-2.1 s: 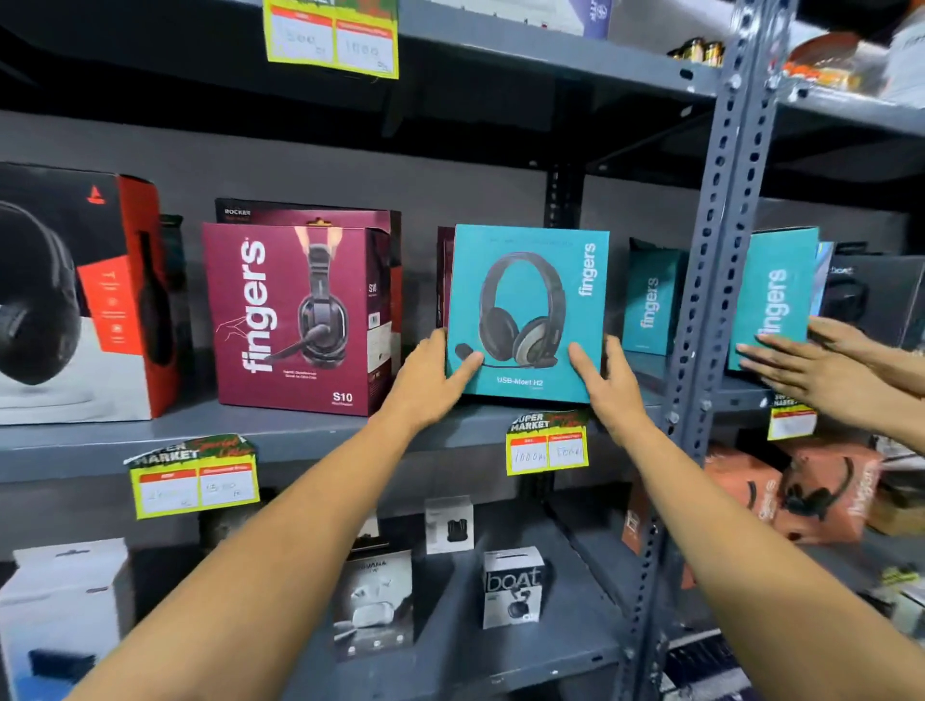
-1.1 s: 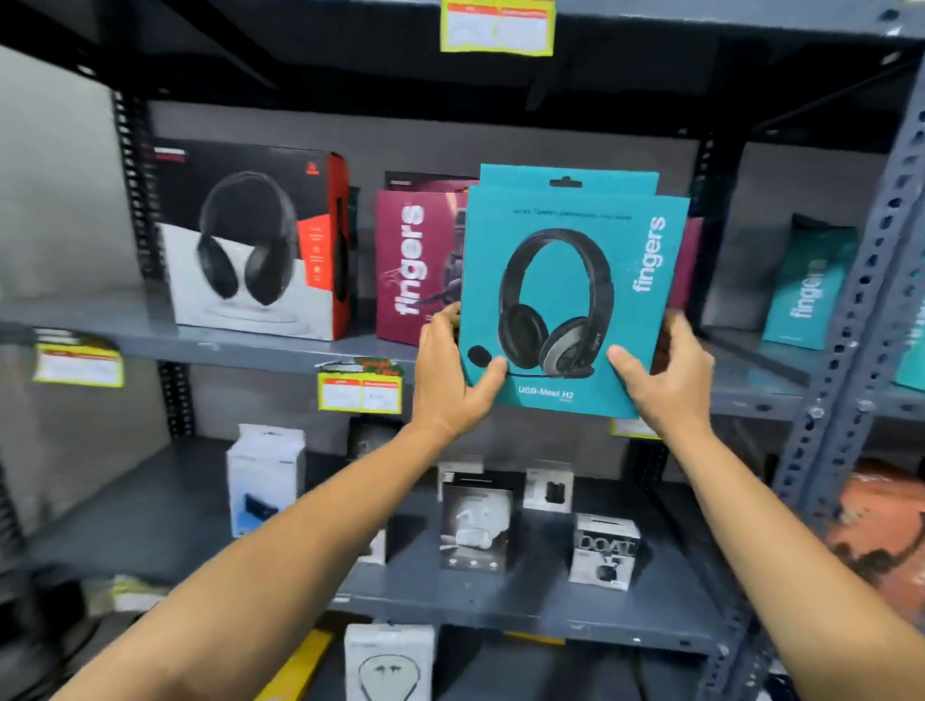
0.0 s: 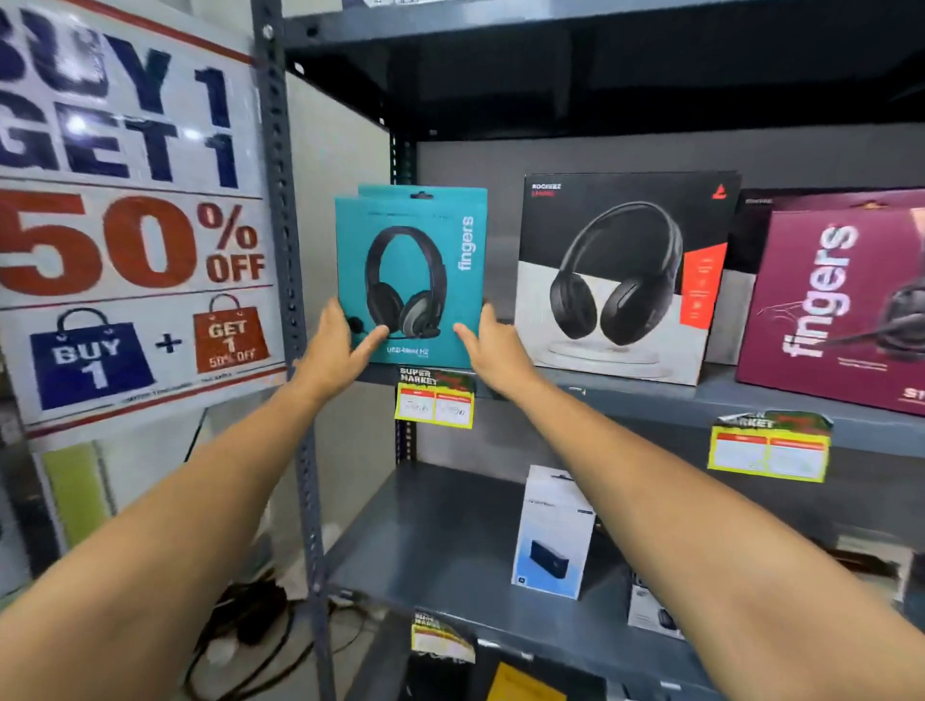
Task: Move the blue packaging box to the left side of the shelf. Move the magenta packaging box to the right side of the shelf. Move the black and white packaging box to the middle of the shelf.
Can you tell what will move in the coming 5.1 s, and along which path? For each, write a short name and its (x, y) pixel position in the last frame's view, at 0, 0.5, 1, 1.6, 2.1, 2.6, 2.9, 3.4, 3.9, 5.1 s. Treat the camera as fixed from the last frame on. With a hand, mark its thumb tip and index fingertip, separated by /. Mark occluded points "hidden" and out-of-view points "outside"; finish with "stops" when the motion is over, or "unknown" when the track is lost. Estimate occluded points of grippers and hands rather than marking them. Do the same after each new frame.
magenta Fingers S10 headset box: (846, 306) (846, 306) (846, 306) (874, 296) (916, 303) outside outside outside stops
left hand: (387, 325)/(357, 297) (382, 362)/(355, 387) (817, 353)/(780, 336) (849, 320)/(766, 288) (892, 344)/(838, 289) outside outside outside (718, 363)/(694, 369) (576, 306)/(527, 278)
right hand: (457, 321)/(478, 315) (551, 377)/(556, 373) (924, 368)/outside outside outside outside outside outside (846, 393)/(894, 409) (693, 323)/(684, 321)

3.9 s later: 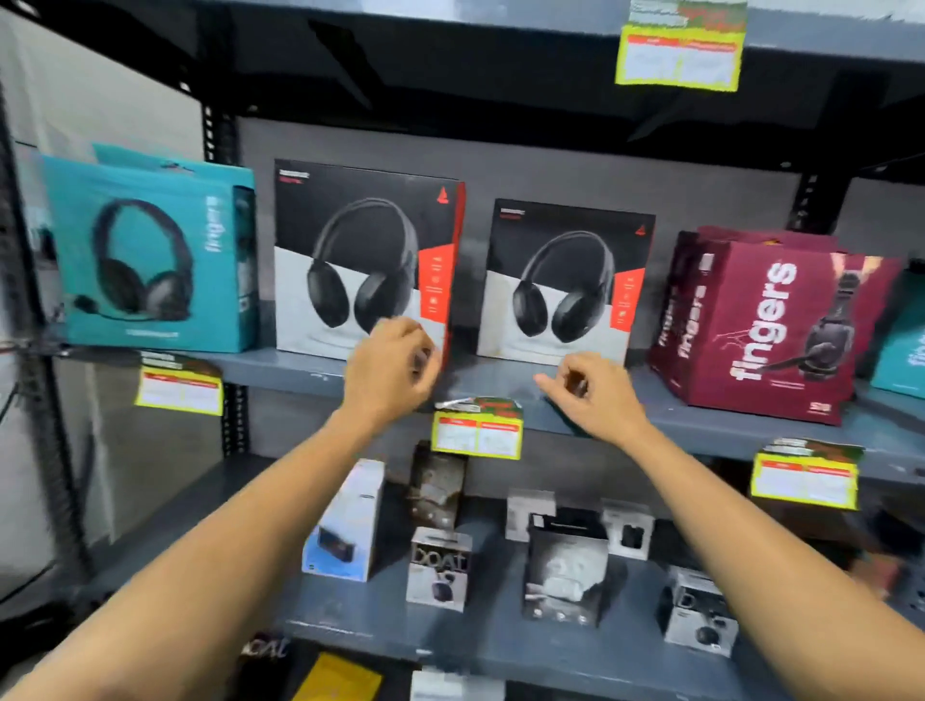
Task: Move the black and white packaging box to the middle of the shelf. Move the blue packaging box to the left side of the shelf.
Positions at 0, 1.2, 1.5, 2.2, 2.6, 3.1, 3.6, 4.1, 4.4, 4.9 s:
teal Fingers headset box: (144, 256) (144, 256) (144, 256) (144, 256) (144, 256) (144, 256) (173, 258) (235, 259) (342, 263) (380, 280)
black and white Rockerz headphone box: (367, 263) (374, 261) (441, 256) (580, 293) stops
left hand: (435, 352)/(424, 358) (319, 293)/(282, 264) (379, 302)/(343, 261) (524, 340)/(488, 295) (517, 347)/(482, 320) (389, 364)/(370, 367) (148, 302)/(67, 262) (193, 298)/(140, 275) (299, 303)/(252, 280) (333, 321)/(332, 297)
right hand: (537, 382)/(565, 395) (434, 316)/(429, 314) (494, 326)/(498, 311) (635, 351)/(632, 337) (651, 362)/(668, 360) (547, 389)/(564, 406) (282, 327)/(307, 320) (241, 306)/(276, 291) (348, 309)/(378, 293) (351, 311)/(437, 301)

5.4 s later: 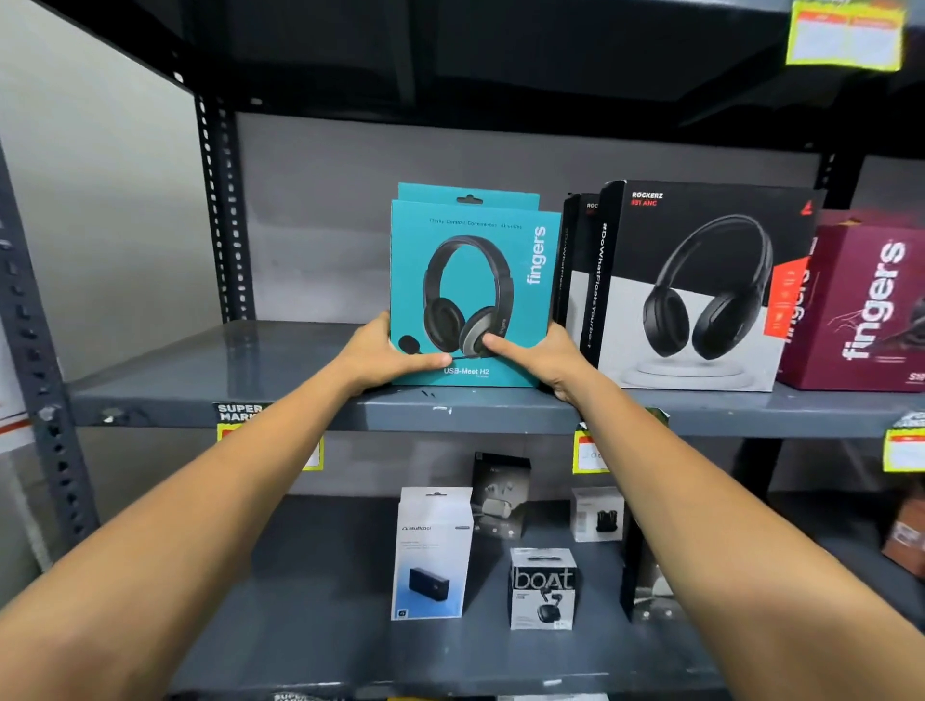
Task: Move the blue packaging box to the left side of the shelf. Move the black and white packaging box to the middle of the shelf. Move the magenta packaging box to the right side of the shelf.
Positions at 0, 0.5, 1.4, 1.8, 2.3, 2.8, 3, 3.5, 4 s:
teal Fingers headset box: (473, 290) (471, 292) (411, 293) stops
magenta Fingers S10 headset box: (863, 304) (863, 304) (863, 304) (863, 304) (863, 304) (863, 304) (863, 304) (863, 304) (842, 304)
left hand: (451, 357)/(428, 325) (450, 357)/(428, 330) (688, 363)/(584, 328) (655, 358)/(589, 323) (652, 357)/(592, 328) (653, 353)/(592, 325) (661, 350)/(586, 340) (856, 374)/(809, 362) (901, 337)/(804, 330)
right hand: (483, 340)/(499, 322) (478, 338)/(500, 325) (729, 365)/(796, 296) (717, 345)/(706, 339) (714, 357)/(713, 338) (710, 352)/(703, 340) (716, 365)/(714, 349) (902, 381)/(912, 388) outside/(873, 322)

